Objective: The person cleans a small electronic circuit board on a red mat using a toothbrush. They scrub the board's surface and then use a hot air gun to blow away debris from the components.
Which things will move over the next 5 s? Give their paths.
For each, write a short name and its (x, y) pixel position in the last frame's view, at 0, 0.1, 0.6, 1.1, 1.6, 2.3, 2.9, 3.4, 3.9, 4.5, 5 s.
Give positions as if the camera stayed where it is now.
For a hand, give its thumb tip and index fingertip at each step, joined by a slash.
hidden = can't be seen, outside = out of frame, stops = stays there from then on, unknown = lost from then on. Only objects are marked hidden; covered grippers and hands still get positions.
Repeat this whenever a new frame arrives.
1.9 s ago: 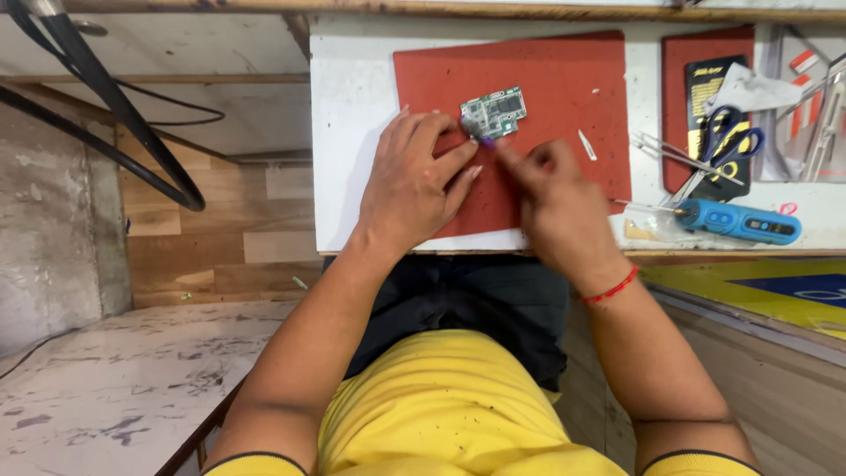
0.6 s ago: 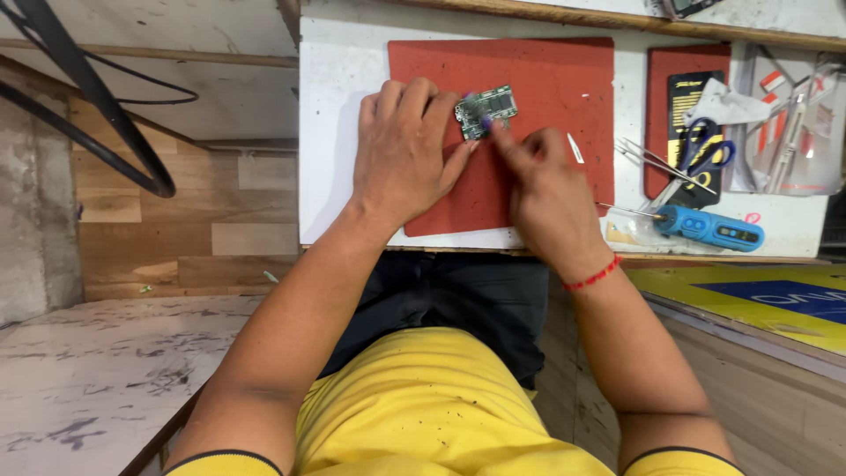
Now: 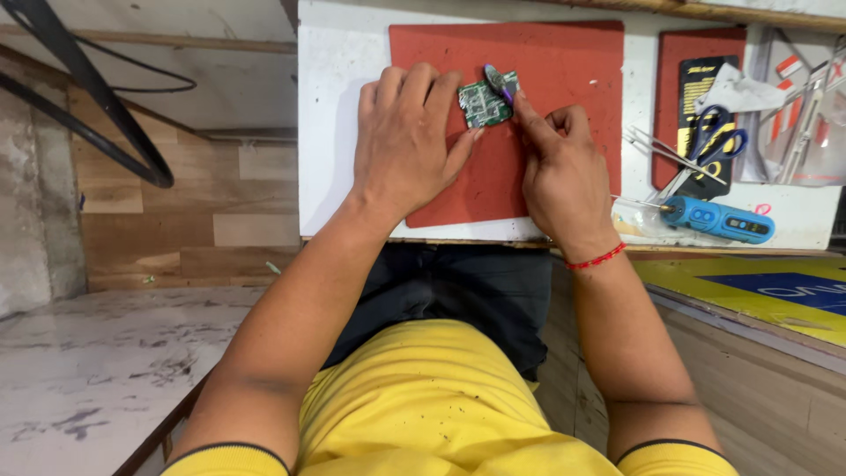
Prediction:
small green circuit board: (488, 100) (493, 93) (489, 91) (511, 103) (511, 106) (500, 109) (497, 105) (509, 153) (509, 153) (509, 153) (524, 119)
purple toothbrush: (508, 94) (484, 115) (479, 120) (492, 128) (486, 136) (522, 107) (488, 138) (507, 136) (571, 180) (495, 189) (521, 146)
left hand: (475, 135)/(454, 77) (473, 132)/(462, 83) (474, 130)/(453, 82) (480, 145)/(459, 104) (477, 147)/(460, 104) (475, 151)/(456, 108) (475, 148)/(456, 103) (649, 395)/(651, 328) (653, 456)/(661, 363) outside/(680, 389) (487, 168)/(478, 124)
right hand: (532, 141)/(517, 99) (522, 168)/(492, 123) (524, 179)/(491, 127) (541, 181)/(519, 120) (533, 183)/(507, 127) (536, 173)/(516, 122) (533, 181)/(503, 134) (529, 197)/(516, 135) (578, 212)/(572, 183) (515, 238)/(502, 186) (546, 201)/(530, 143)

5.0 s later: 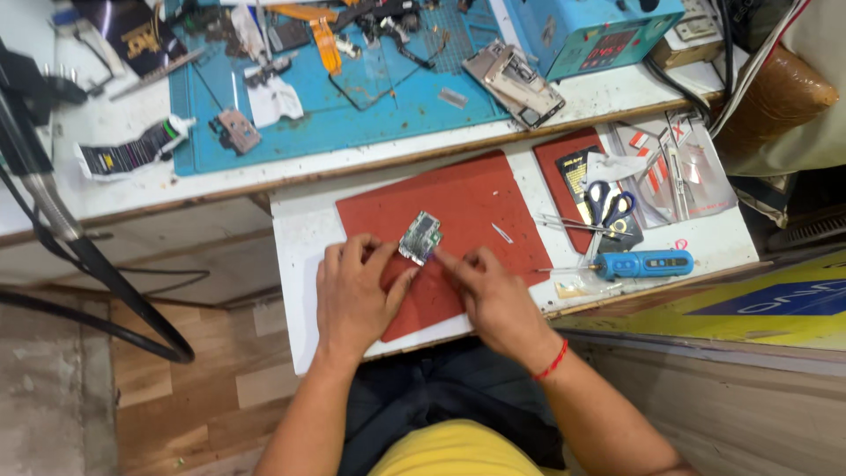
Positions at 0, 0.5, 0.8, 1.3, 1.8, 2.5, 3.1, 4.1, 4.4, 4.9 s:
small green circuit board: (420, 237) (407, 245) (401, 251) (404, 250) (404, 251) (398, 256) (397, 259) (398, 262) stops
purple toothbrush: (432, 253) (423, 247) (412, 266) (410, 261) (411, 266) (425, 249) (410, 262) (422, 258) (418, 264) (415, 267)
left hand: (413, 275)/(395, 246) (418, 268)/(387, 248) (405, 280)/(377, 250) (406, 281)/(382, 255) (405, 280)/(381, 253) (407, 283)/(378, 258) (406, 284)/(378, 256) (408, 287)/(384, 252) (410, 287)/(382, 258) (410, 288)/(382, 262)
right hand: (466, 287)/(438, 249) (453, 284)/(424, 253) (455, 293)/(419, 263) (458, 287)/(422, 256) (450, 294)/(421, 264) (464, 290)/(428, 260) (446, 285)/(420, 261) (453, 284)/(427, 259) (458, 287)/(428, 261) (455, 294)/(426, 266)

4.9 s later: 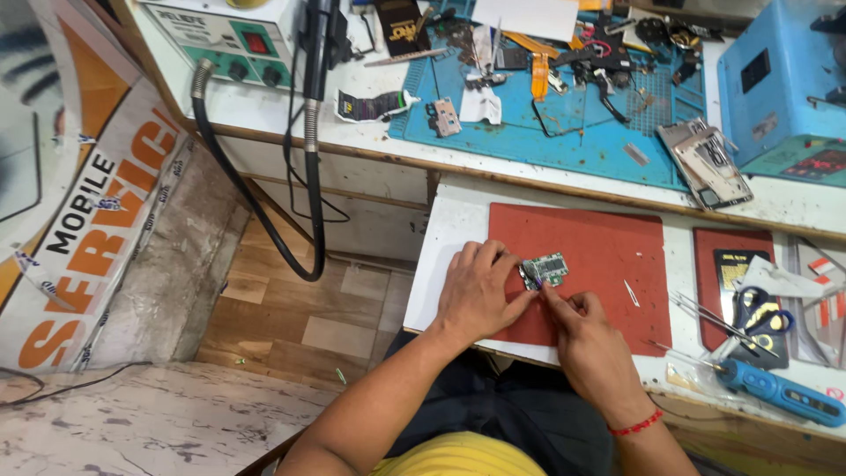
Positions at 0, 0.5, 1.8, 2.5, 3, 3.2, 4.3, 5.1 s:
purple toothbrush: (539, 282) (545, 282) (543, 280) (537, 280) (550, 273) (565, 275) (536, 286) (562, 274)
right hand: (568, 323)/(550, 285) (568, 320)/(554, 284) (576, 320)/(556, 280) (578, 322)/(554, 280) (582, 314)/(558, 273) (585, 313)/(566, 275) (578, 325)/(554, 283) (587, 311)/(572, 272)

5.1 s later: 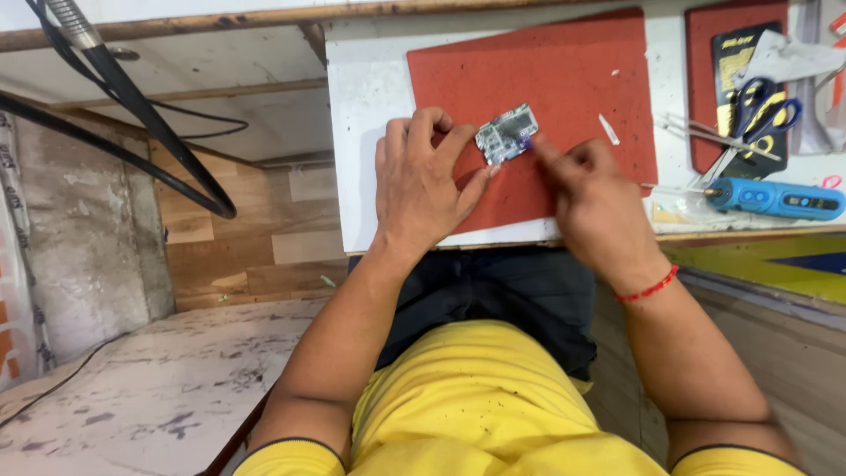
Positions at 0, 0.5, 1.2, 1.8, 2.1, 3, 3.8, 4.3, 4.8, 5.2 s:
small green circuit board: (506, 135) (503, 140) (518, 118) (518, 118) (518, 118) (494, 92) (463, 89) (470, 86) (474, 98) (468, 103)
purple toothbrush: (527, 143) (543, 129) (523, 167) (469, 190) (464, 186) (425, 146) (449, 152) (446, 134) (438, 138) (452, 147)
left hand: (491, 174)/(472, 133) (487, 179)/(470, 136) (515, 187)/(496, 154) (459, 209)/(463, 189) (432, 213)/(441, 185) (401, 199)/(409, 162) (430, 189)/(440, 159) (429, 171)/(431, 147) (425, 173)/(427, 149) (430, 182)/(440, 157)
right hand: (563, 181)/(538, 137) (563, 177)/(543, 134) (529, 194)/(523, 168) (501, 186)/(488, 160) (521, 164)/(499, 139) (493, 124)/(506, 81) (486, 114)/(486, 71) (493, 110)/(489, 74) (497, 112)/(487, 84) (498, 114)/(489, 81)

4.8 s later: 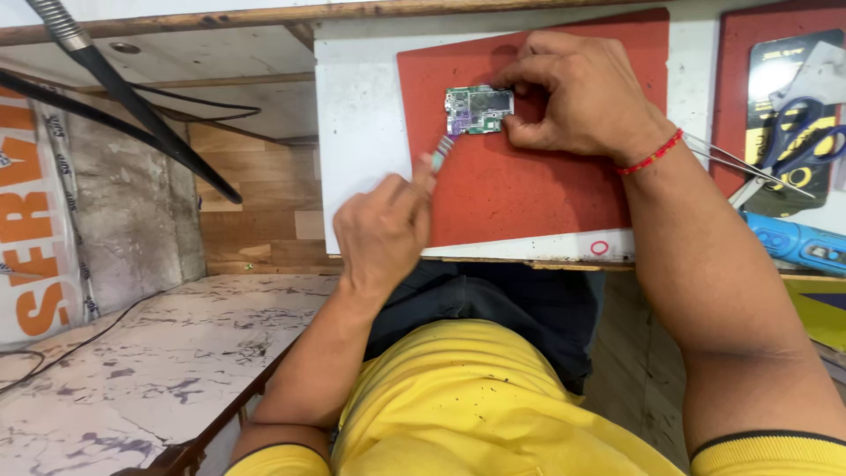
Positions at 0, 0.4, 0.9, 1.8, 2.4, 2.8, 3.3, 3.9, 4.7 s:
purple toothbrush: (443, 148) (457, 158) (447, 160) (438, 149) (426, 145) (434, 165) (436, 156) (429, 148) (451, 165)
left hand: (428, 184)/(430, 160) (432, 194)/(443, 169) (426, 193)/(432, 170) (422, 190)/(424, 166) (416, 192)/(425, 161) (406, 203)/(421, 178) (409, 193)/(421, 168) (407, 187)/(420, 153) (420, 205)/(434, 176)
right hand: (511, 118)/(502, 87) (513, 120)/(504, 84) (515, 120)/(507, 86) (514, 121)/(508, 86) (496, 135)/(489, 82) (508, 123)/(490, 84) (503, 126)/(489, 84) (503, 118)/(493, 77) (515, 118)/(505, 83)

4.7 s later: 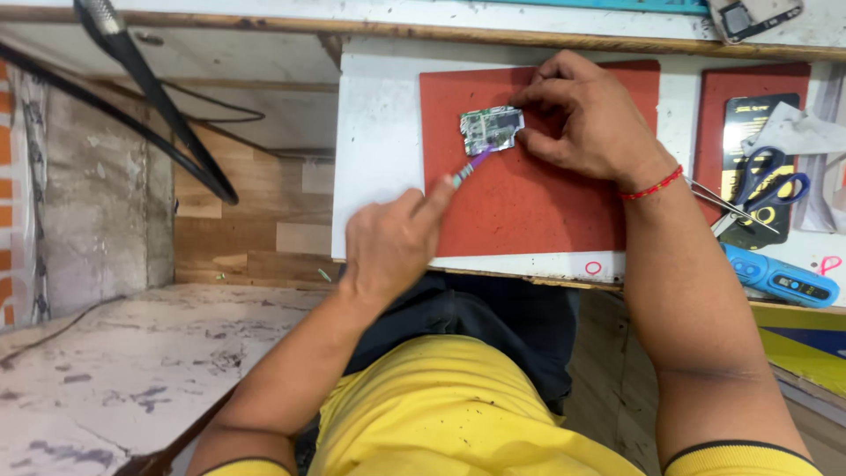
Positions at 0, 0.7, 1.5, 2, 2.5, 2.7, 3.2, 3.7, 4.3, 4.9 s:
small green circuit board: (492, 130) (490, 127) (494, 122) (494, 122) (511, 123) (509, 128) (507, 134) (511, 111) (495, 127) (503, 131)
purple toothbrush: (464, 173) (462, 171) (440, 147) (592, 131) (525, 116) (513, 111) (515, 127) (494, 138) (502, 120) (480, 151)
left hand: (431, 209)/(448, 182) (431, 202)/(449, 176) (422, 195)/(427, 172) (473, 186)/(456, 169) (485, 160)/(473, 117) (484, 161)/(468, 121) (484, 164)/(466, 124) (484, 147)/(464, 105) (464, 171)/(447, 127) (472, 170)/(451, 129)
right hand: (524, 137)/(517, 105) (526, 134)/(519, 105) (528, 125)/(529, 95) (584, 149)/(589, 108) (542, 171)/(513, 124) (537, 176)/(504, 138) (535, 166)/(516, 134) (532, 190)/(504, 143) (527, 182)/(499, 139) (517, 192)/(490, 153)

